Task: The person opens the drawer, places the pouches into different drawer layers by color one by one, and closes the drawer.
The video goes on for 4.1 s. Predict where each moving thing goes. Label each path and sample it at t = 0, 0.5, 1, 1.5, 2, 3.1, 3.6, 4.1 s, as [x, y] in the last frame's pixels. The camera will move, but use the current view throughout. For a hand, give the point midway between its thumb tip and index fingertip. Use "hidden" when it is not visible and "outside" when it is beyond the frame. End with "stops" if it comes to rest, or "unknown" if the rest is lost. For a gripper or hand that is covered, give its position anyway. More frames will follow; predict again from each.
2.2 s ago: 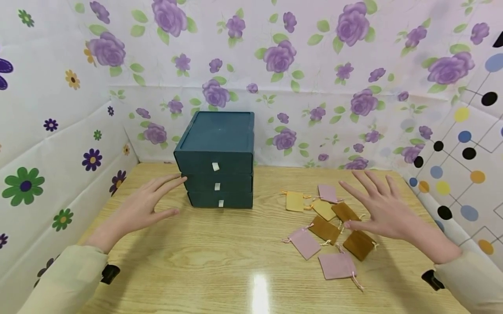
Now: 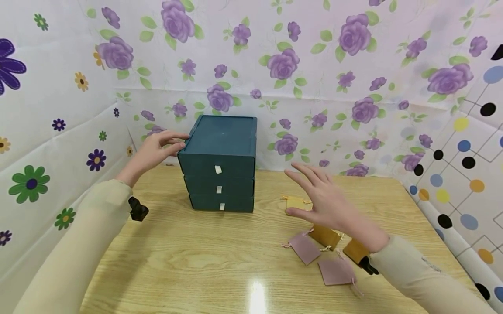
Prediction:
teal drawer with white pull tab: [217, 167] [217, 167] [217, 167] [217, 167] [217, 167] [215, 166] [214, 172] [211, 181]
right hand: [282, 190] [258, 187] [235, 179] [222, 176] [217, 174] [216, 171] [215, 176] [211, 188]

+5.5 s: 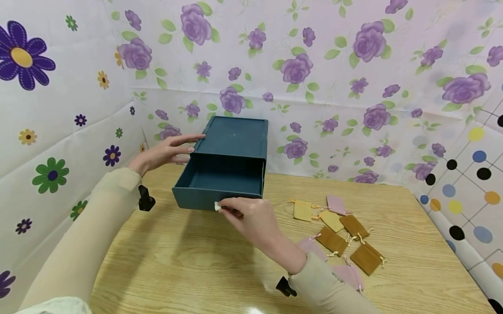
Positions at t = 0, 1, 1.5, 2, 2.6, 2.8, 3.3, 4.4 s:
right hand: [217, 206] [239, 202] [286, 178] [298, 184] [298, 195] [298, 197] [299, 202] [301, 196]

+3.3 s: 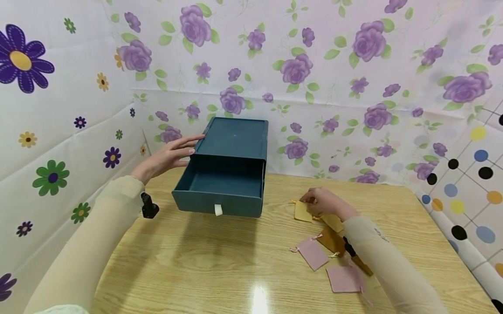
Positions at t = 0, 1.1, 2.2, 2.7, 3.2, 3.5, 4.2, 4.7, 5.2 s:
yellow drawstring pouch: [303, 211] [305, 209] [301, 182] [292, 163] [265, 161] [249, 163] [218, 174] [209, 181] [207, 184]
right hand: [300, 203] [301, 197] [297, 170] [288, 150] [261, 146] [244, 148] [213, 159] [203, 168] [199, 169]

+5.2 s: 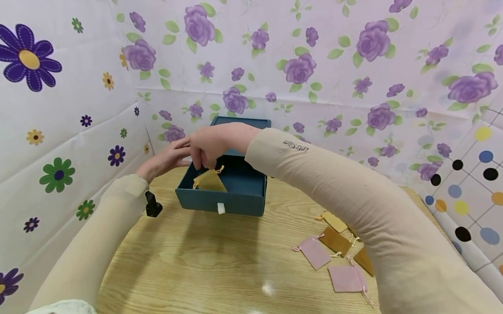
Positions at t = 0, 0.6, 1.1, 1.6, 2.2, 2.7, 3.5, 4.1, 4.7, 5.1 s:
right hand: [202, 168] [207, 162] [238, 144] [276, 140] [298, 153] [308, 170] [322, 198] [326, 211] stops

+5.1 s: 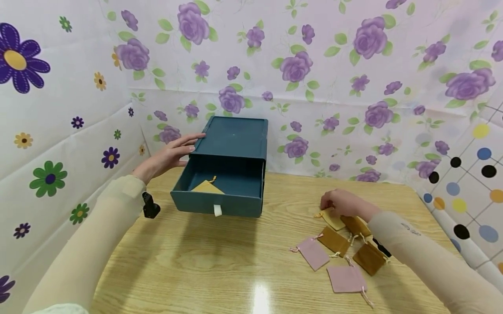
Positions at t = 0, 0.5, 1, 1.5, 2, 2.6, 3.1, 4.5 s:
yellow drawstring pouch: [332, 220] [332, 219] [331, 219] [330, 214] [328, 198] [320, 179] [313, 165] [280, 145]
right hand: [321, 209] [320, 210] [318, 210] [321, 202] [320, 186] [313, 165] [305, 151] [273, 132]

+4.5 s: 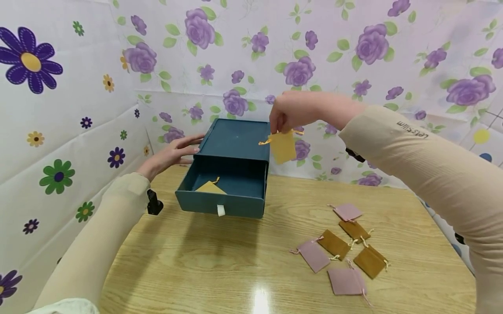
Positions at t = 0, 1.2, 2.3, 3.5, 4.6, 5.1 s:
yellow drawstring pouch: [283, 147] [249, 153] [225, 178] [226, 189] stops
right hand: [276, 134] [240, 140] [214, 165] [222, 168] [227, 179] [227, 203]

